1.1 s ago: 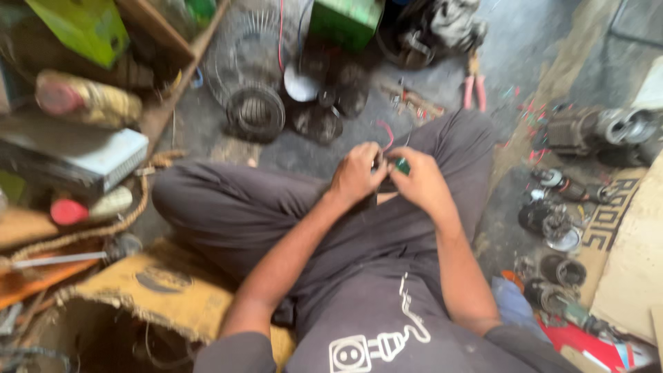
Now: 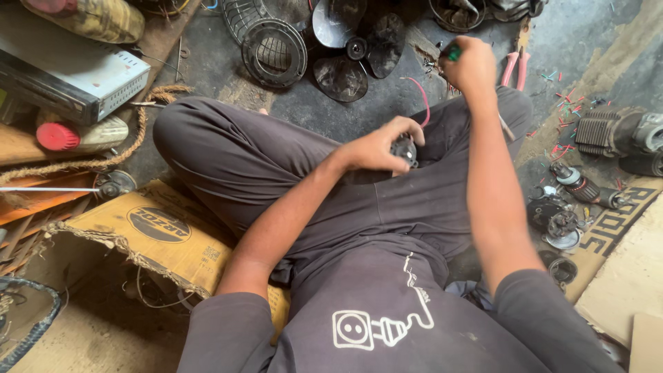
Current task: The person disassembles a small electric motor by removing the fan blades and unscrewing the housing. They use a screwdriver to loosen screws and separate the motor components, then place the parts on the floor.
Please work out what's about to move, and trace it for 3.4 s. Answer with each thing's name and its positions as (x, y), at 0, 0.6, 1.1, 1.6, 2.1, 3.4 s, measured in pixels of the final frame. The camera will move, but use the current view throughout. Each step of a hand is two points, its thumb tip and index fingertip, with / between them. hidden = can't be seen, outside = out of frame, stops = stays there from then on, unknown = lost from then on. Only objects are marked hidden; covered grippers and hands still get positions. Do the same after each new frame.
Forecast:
green-handled screwdriver with yellow shaft: (450, 55) (564, 119) (482, 142) (476, 141) (475, 145) (461, 147)
left hand: (402, 166)/(416, 143) (416, 167)/(418, 147) (417, 155)/(412, 144) (419, 155)/(413, 146) (417, 156)/(413, 146) (413, 164)/(411, 148)
right hand: (440, 58)/(448, 48) (630, 81)/(591, 91) (568, 127)/(518, 132) (560, 127)/(511, 132) (566, 129)/(511, 136) (505, 123)/(485, 141)

